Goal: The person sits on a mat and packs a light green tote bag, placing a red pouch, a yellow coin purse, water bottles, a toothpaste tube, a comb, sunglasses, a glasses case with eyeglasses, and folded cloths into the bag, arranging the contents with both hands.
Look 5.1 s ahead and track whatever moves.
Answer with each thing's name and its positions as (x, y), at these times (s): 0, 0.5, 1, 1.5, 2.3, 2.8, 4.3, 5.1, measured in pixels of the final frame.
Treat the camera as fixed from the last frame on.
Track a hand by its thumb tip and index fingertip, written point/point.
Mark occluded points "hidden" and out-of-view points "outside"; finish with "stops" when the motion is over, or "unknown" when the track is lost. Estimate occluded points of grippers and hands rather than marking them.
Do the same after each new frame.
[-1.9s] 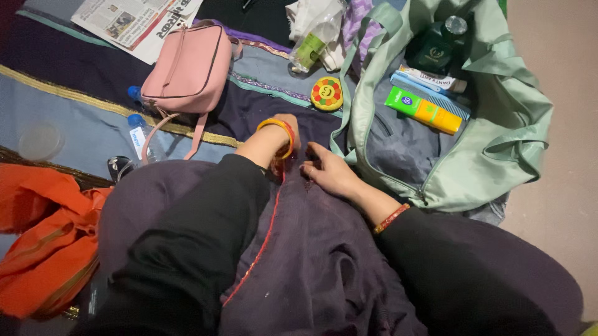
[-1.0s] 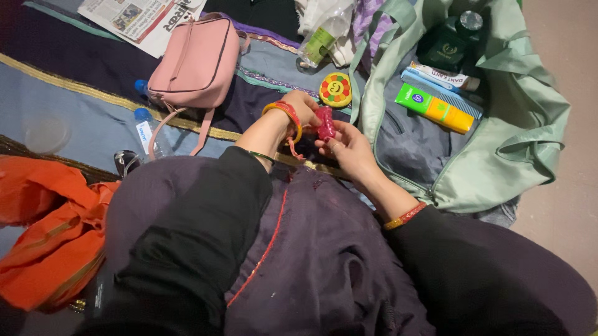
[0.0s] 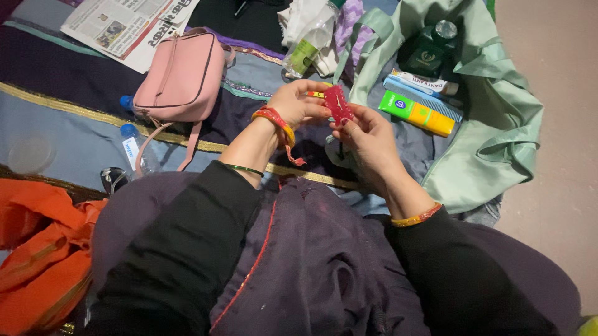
small red pouch: (338, 105) (348, 98) (362, 92) (425, 90) (466, 97) (453, 100) hidden (450, 102)
left hand: (326, 112)/(327, 89) (337, 109)/(336, 88) (351, 106)/(343, 87) (402, 96)/(400, 87) (459, 91)/(452, 92) (446, 101)/(441, 101) (420, 101)/(438, 69) (310, 116)/(319, 104)
right hand: (345, 119)/(341, 105) (355, 113)/(351, 99) (373, 108)/(373, 91) (444, 98)/(438, 83) (482, 113)/(469, 101) (442, 117)/(445, 111) (448, 102)/(475, 73) (335, 122)/(342, 85)

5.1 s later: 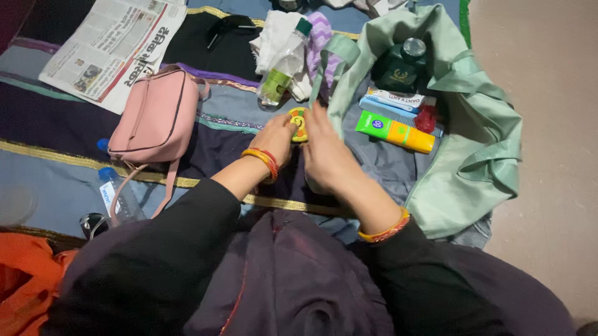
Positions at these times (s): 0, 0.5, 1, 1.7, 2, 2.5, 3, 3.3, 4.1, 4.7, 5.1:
yellow smiley coin purse: (298, 124) (301, 118) (312, 107) (348, 120) (357, 116) (357, 119) (357, 111) (346, 103) (346, 106) (350, 100) (348, 96)
left hand: (287, 139)/(296, 126) (291, 140)/(296, 133) (290, 108)/(285, 92) (314, 109)/(318, 104) (331, 124)/(334, 117) (323, 118)/(328, 114) (333, 113)/(332, 106) (321, 105)/(314, 96) (316, 96)/(307, 86) (324, 109)/(330, 80) (319, 105)/(327, 72)
right hand: (308, 147)/(310, 109) (305, 155)/(306, 122) (320, 116)/(335, 97) (342, 103)/(335, 104) (357, 98)/(352, 93) (351, 95)/(349, 93) (368, 84)/(353, 85) (339, 104)/(350, 84) (349, 114)/(343, 86) (351, 113)/(346, 79) (347, 111)/(347, 74)

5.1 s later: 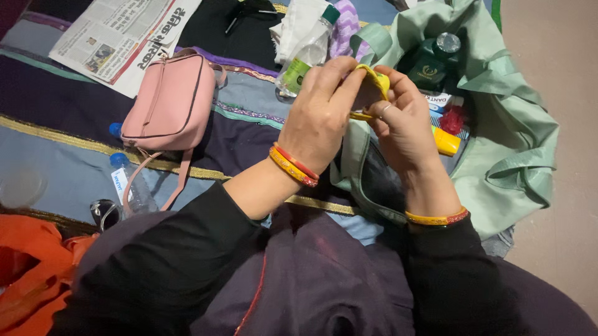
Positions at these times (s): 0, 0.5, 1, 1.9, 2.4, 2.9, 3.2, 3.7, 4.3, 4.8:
yellow smiley coin purse: (370, 91) (363, 87) (355, 89) (377, 90) (372, 90) (343, 128) (350, 116) (344, 97) (337, 109) (341, 96)
left hand: (347, 100)/(361, 65) (351, 102)/(353, 65) (334, 94)/(341, 70) (352, 109)/(340, 95) (339, 93)/(341, 85) (330, 86)/(334, 80) (333, 83)/(329, 68) (345, 102)/(341, 89) (326, 88)/(323, 73) (326, 83)/(329, 73)
right hand: (373, 108)/(376, 68) (369, 100)/(380, 78) (375, 99)/(372, 93) (365, 97)/(369, 82) (356, 107)/(374, 78) (334, 155)/(335, 113) (342, 125)/(351, 97) (360, 103)/(356, 92) (356, 117)/(349, 99) (364, 115)/(363, 99)

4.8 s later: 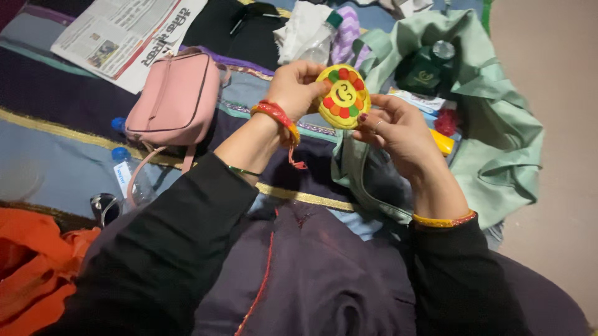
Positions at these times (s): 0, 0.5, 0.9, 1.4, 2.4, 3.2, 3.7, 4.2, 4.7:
yellow smiley coin purse: (343, 96) (445, 111) (451, 126) (429, 149) (427, 153) (424, 154) (436, 153) stops
left hand: (328, 83)/(331, 74) (425, 111)/(415, 92) (431, 129)/(434, 123) (415, 152)/(420, 146) (417, 162)/(417, 155) (412, 168)/(404, 162) (396, 174)/(397, 155) (345, 188)/(340, 153) (335, 163)/(322, 135)
right hand: (365, 115)/(363, 100) (490, 138)/(492, 128) (494, 145)/(495, 128) (460, 168)/(456, 151) (457, 168)/(455, 157) (427, 175)/(448, 155) (405, 174)/(428, 132) (375, 189)/(394, 141) (362, 183)/(374, 140)

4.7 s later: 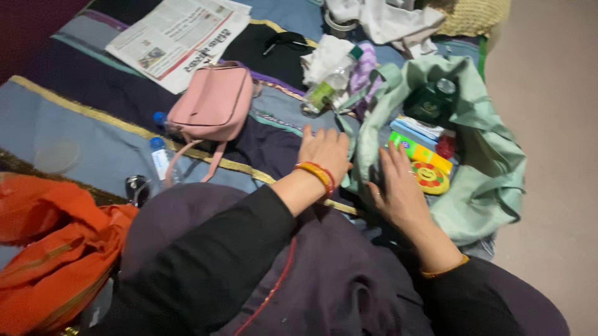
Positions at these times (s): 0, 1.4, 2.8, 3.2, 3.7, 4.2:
pink handbag: (211, 102) (217, 95) (219, 82) stops
clear blue-capped water bottle: (164, 122) hidden (281, 132) (278, 136) (273, 142) (280, 145)
left hand: (350, 166)/(341, 142) (179, 123)/(172, 124) (252, 113)/(246, 91) (289, 116)/(285, 103) (275, 116)/(266, 106) (280, 143)/(274, 141)
right hand: (370, 186)/(384, 149) (226, 112)/(221, 113) (279, 139)/(289, 131) (291, 152)/(296, 139) (291, 171)/(295, 150) (291, 171)/(293, 150)

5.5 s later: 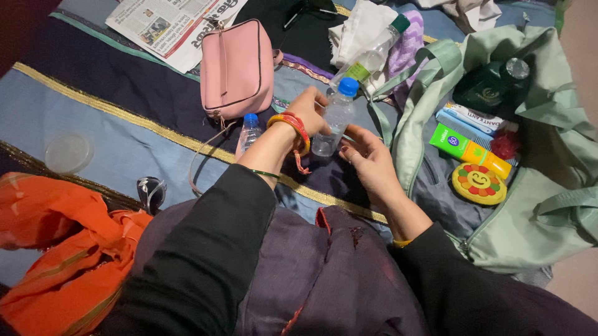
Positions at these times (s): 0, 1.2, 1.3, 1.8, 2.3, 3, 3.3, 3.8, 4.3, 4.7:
clear blue-capped water bottle: (334, 119) (373, 109) (375, 108) (463, 138) (495, 148) (495, 109) (492, 106) (497, 108) (505, 116) (505, 116)
left hand: (328, 134)/(324, 103) (350, 110)/(345, 114) (353, 107)/(352, 114) (399, 140)/(402, 111) (439, 147)/(438, 121) (444, 108)/(447, 89) (442, 109)/(443, 87) (445, 116)/(449, 81) (453, 132)/(476, 82) (448, 158)/(474, 104)
right hand: (346, 151)/(346, 127) (378, 127)/(382, 115) (383, 128)/(386, 114) (517, 165)/(529, 128) (534, 170)/(548, 153) (514, 135)/(525, 128) (500, 136)/(525, 124) (494, 139)/(541, 113) (495, 144)/(557, 107) (487, 151)/(555, 107)

